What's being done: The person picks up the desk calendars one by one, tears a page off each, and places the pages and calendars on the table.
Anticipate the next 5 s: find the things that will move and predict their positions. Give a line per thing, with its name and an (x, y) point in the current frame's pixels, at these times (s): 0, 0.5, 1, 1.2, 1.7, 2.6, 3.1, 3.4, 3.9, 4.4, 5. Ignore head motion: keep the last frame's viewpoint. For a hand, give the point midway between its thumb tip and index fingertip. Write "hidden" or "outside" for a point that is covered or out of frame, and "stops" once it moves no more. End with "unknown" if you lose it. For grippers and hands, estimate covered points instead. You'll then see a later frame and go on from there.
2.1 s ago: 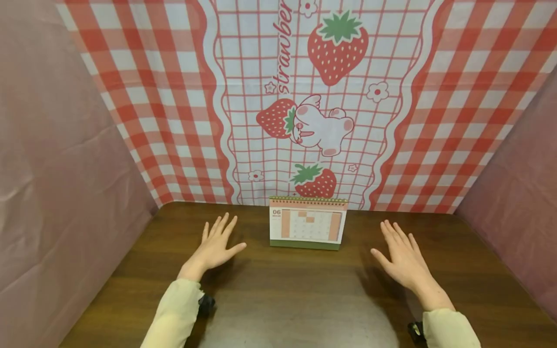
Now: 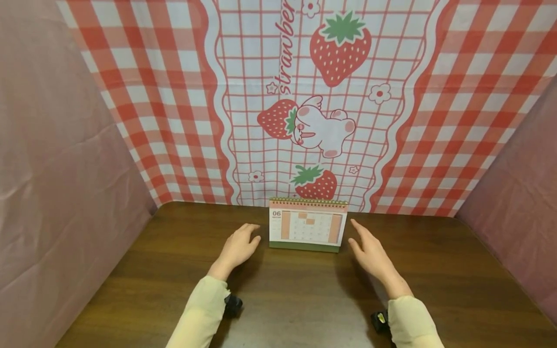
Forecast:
spiral desk calendar with green base: (306, 225) (306, 225) (306, 225) (306, 225) (307, 226) (307, 227) (307, 230) (307, 232) (308, 233) (308, 235) (308, 238)
left hand: (266, 230) (270, 223) (273, 217) (274, 216) (277, 213) (276, 215) (276, 219) (276, 220) (275, 222) (275, 225) (275, 227)
right hand: (355, 228) (352, 221) (351, 219) (351, 218) (349, 217) (350, 217) (350, 221) (349, 223) stops

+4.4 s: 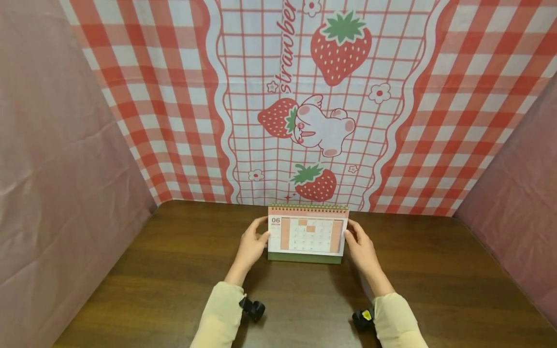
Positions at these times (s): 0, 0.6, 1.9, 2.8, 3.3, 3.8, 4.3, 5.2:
spiral desk calendar with green base: (307, 234) (307, 237) (308, 243) (310, 247) stops
left hand: (275, 223) (275, 225) (274, 231) (275, 236) (275, 238) (275, 238) (274, 239) (274, 248)
right hand: (349, 224) (349, 225) (351, 231) (354, 236) stops

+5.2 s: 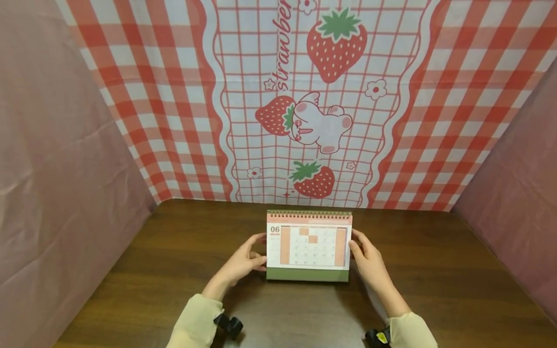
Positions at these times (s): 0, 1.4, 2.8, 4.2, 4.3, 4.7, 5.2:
left hand: (273, 245) (274, 255) (274, 267) stops
right hand: (353, 235) (351, 236) (353, 241) (335, 245) (333, 245) (324, 247) (317, 251)

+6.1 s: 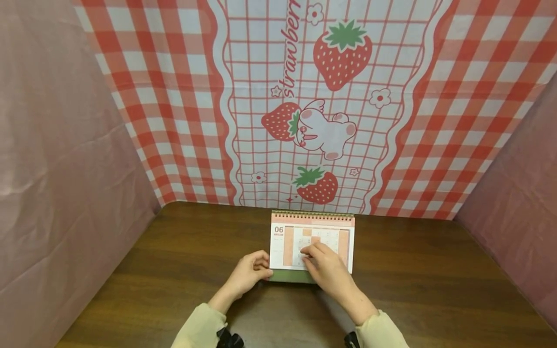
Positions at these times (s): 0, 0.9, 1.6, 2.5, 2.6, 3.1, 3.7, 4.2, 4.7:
right hand: (306, 255) (293, 258) (288, 258) (279, 260) (279, 260) (278, 261) (277, 262) (283, 263) (286, 264)

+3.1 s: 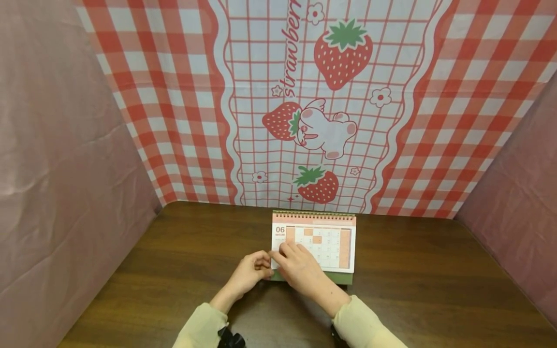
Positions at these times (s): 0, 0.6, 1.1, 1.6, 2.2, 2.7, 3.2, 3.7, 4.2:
right hand: (280, 260) (278, 261) (284, 262) (287, 263) (289, 262) (292, 263) (286, 256) (289, 258) (289, 259)

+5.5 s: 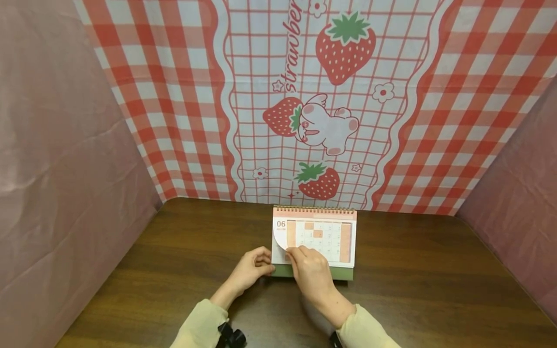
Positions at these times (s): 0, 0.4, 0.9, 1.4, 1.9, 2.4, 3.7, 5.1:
left hand: (279, 264) (279, 264) (280, 263) (279, 264) (279, 264) (280, 264) (280, 265) (284, 247)
right hand: (292, 252) (292, 254) (289, 260) (291, 259) (290, 259) (287, 252) (289, 234) (292, 233)

